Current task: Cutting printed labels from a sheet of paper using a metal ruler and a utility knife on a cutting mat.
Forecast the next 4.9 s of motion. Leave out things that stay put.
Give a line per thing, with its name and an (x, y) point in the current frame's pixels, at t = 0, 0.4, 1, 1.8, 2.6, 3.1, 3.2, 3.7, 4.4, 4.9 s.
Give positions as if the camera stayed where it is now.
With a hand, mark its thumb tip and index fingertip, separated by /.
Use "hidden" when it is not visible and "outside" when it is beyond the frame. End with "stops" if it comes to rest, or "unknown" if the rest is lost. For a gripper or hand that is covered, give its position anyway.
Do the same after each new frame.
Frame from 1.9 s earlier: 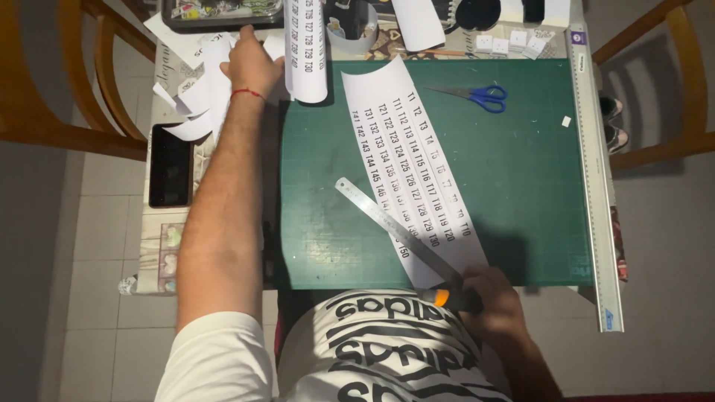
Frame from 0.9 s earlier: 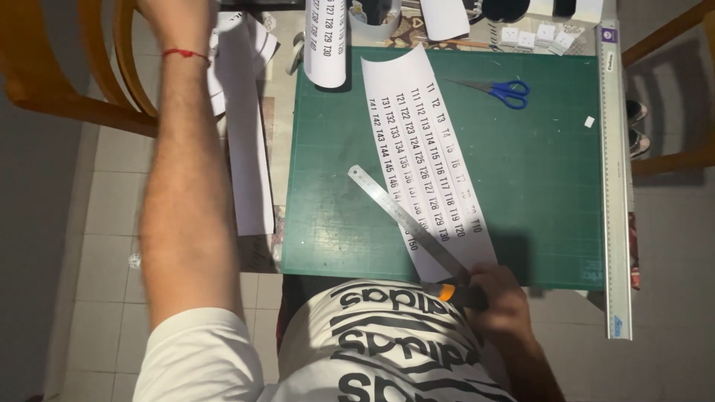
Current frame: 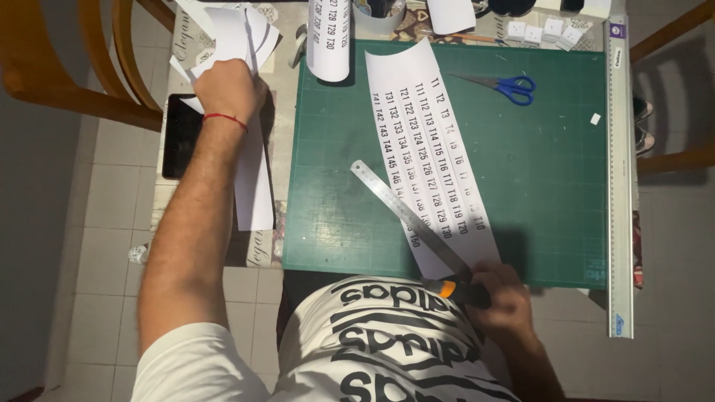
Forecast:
printed label sheet: (430, 159) (430, 159) (430, 159) (430, 159) (430, 159) (430, 159) (430, 159) (436, 168) (408, 198) (395, 187)
short steel ruler: (413, 220) (414, 221) (414, 221) (414, 220) (413, 220) (414, 218) (415, 219) (572, 282) (508, 202) (461, 193)
orange and black utility knife: (464, 293) (462, 291) (463, 292) (463, 293) (461, 291) (456, 293) (457, 296) (673, 369) (542, 339) (442, 308)
long white paper strip: (248, 121) (246, 73) (265, 115) stops
bunch of curled paper scraps: (229, 50) (229, 50) (219, 45) (214, 53) (235, 17) (230, 50) stops
left hand: (253, 81)/(244, 86) (254, 66)/(251, 65) (242, 45)/(234, 38) (235, 53)/(231, 56) (244, 41)/(236, 29) (369, 109)/(361, 104) (399, 135)/(399, 121) (415, 192)/(435, 122) (410, 231)/(384, 164) (415, 219)/(379, 157)
right hand: (464, 285)/(476, 285) (468, 293)/(473, 285) (469, 292)/(474, 288) (463, 293)/(472, 286) (472, 293)/(474, 284) (474, 297)/(473, 282) (475, 298)/(473, 286) (636, 319)/(654, 346) (532, 306)/(543, 285) (444, 297)/(448, 283)

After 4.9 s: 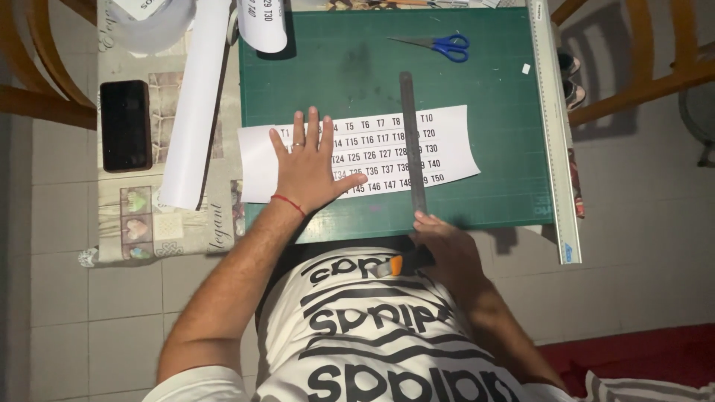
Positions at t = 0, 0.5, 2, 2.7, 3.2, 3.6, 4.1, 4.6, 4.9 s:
short steel ruler: (412, 147) (415, 139) (410, 143) (412, 141) (412, 142) (466, 140) stops
orange and black utility knife: (409, 261) (411, 256) (439, 241) (437, 240) (437, 242) (491, 173) (513, 146) (543, 152) (537, 167)
left hand: (370, 176)/(328, 122) (364, 178)/(326, 119) (426, 178)/(411, 114) (424, 177)/(412, 114) (416, 179)/(412, 115) (418, 178)/(412, 114) (451, 176)/(445, 110) (481, 176)/(476, 112) (487, 173)/(476, 111)
right hand: (410, 251)/(411, 236) (429, 251)/(418, 220) (424, 216)/(442, 226) (424, 214)/(437, 222) (420, 219)/(436, 224) (461, 176)/(465, 177) (492, 161)/(500, 168) (523, 159)/(529, 170) (512, 168)/(526, 171)

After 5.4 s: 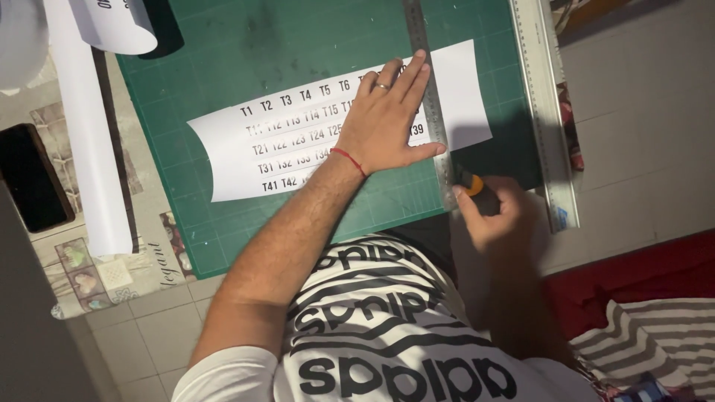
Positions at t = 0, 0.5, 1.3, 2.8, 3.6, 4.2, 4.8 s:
orange and black utility knife: (480, 193) (481, 195) (495, 191) (492, 192) (450, 90) (446, 90) (451, 107)
right hand: (459, 191)/(476, 184) (453, 206)/(467, 222) (455, 203)/(469, 211) (456, 202)/(470, 212) (450, 114)/(456, 73) (443, 109)/(448, 69) (454, 130)/(456, 91)

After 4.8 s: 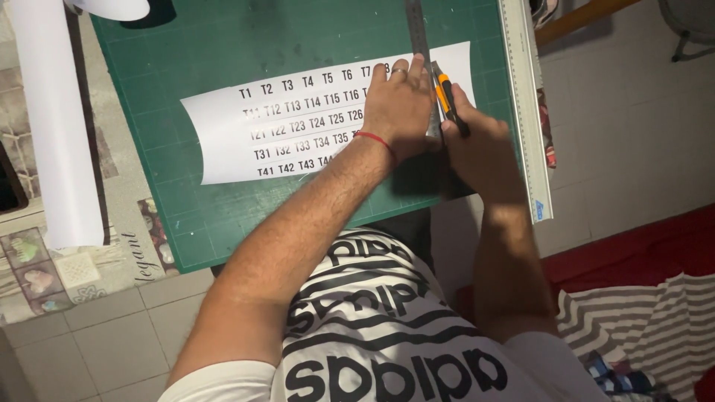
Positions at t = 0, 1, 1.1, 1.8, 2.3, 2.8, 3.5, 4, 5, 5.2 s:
short steel ruler: (427, 94) (427, 94) (427, 94) (427, 94) (427, 94) (427, 94) (427, 94) (427, 94) (429, 98) (433, 123)
orange and black utility knife: (450, 103) (458, 158) (460, 164) (465, 188) (520, 138) (541, 124) (513, 140) (545, 5) (479, 180) (483, 199)
small blank paper offcut: hidden (468, 89) (468, 89) (468, 89) (468, 89) (468, 89) (468, 89) (468, 45) outside outside
left hand: (446, 141)/(426, 69) (447, 148)/(424, 69) (447, 150)/(425, 71) (445, 148)/(425, 73) (445, 144)/(422, 70) (439, 139)/(421, 74) (437, 128)/(412, 72) (442, 126)/(412, 65) (423, 107)/(412, 73) (417, 104)/(411, 74)
right hand: (452, 125)/(455, 88) (460, 179)/(465, 138) (460, 186)/(469, 147) (465, 213)/(472, 180) (493, 156)/(509, 162) (503, 134)/(526, 145) (485, 147)/(507, 141) (498, 49)/(517, 38) (449, 188)/(465, 201) (447, 212)/(462, 214)

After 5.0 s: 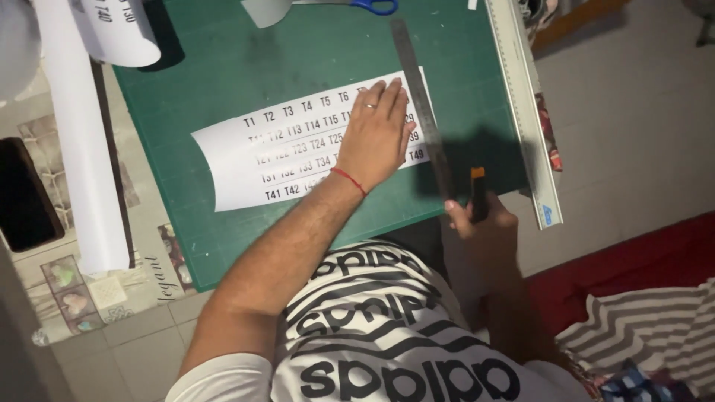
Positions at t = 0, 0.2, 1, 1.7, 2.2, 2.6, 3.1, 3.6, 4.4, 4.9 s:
short steel ruler: (423, 114) (431, 136) (408, 145) (406, 144) (405, 143) (406, 142) (406, 141) (405, 142) (412, 140) (412, 140)
orange and black utility knife: (478, 191) (486, 209) (465, 205) (466, 200) (466, 199) (467, 198) (466, 197) (467, 196) (466, 200) (451, 125)
left hand: (417, 124)/(405, 92) (412, 121)/(404, 93) (411, 128)/(402, 91) (410, 126)/(401, 89) (410, 129)/(400, 90) (411, 145)/(400, 89) (411, 147)/(400, 90) (411, 144)/(399, 90) (415, 147)/(397, 100) (418, 156)/(403, 98)
right hand: (448, 201)/(466, 212) (450, 223)/(466, 224) (434, 221)/(434, 215) (432, 219)/(435, 206) (430, 219)/(435, 206) (432, 219)/(435, 207) (432, 219)/(435, 207) (432, 218)/(435, 206) (444, 216)/(447, 212) (449, 150)/(457, 114)

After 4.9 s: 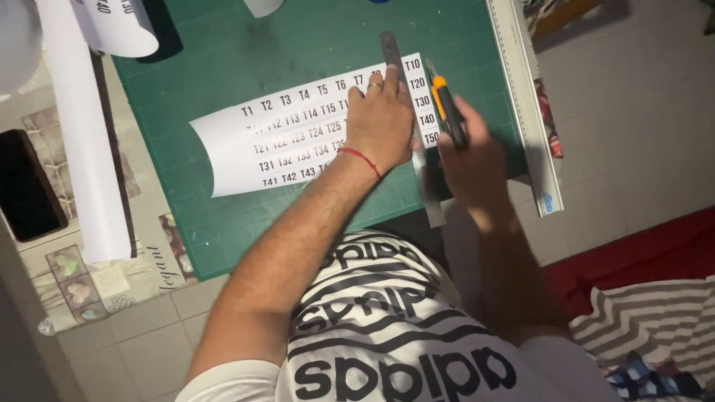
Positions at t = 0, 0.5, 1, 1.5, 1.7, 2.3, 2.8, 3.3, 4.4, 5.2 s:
short steel ruler: (412, 130) (412, 130) (412, 130) (412, 130) (412, 130) (412, 130) (412, 130) (412, 130) (412, 129) (392, 135)
orange and black utility knife: (449, 109) (425, 93) (423, 94) (427, 111) (428, 123) (435, 144) (434, 145) (444, 180) (461, 190) (445, 187)
left hand: (417, 144)/(401, 85) (417, 128)/(403, 81) (421, 121)/(406, 79) (438, 135)/(408, 77) (420, 129)/(406, 82) (415, 134)/(407, 120) (415, 143)/(409, 125) (400, 133)/(403, 131) (417, 146)/(409, 126) (401, 125)/(383, 85)
right hand: (446, 134)/(455, 99) (422, 109)/(424, 71) (424, 114)/(423, 76) (431, 135)/(430, 96) (432, 145)/(432, 107) (437, 169)/(437, 128) (435, 167)/(435, 129) (444, 201)/(448, 161) (436, 209)/(453, 207) (420, 211)/(430, 207)

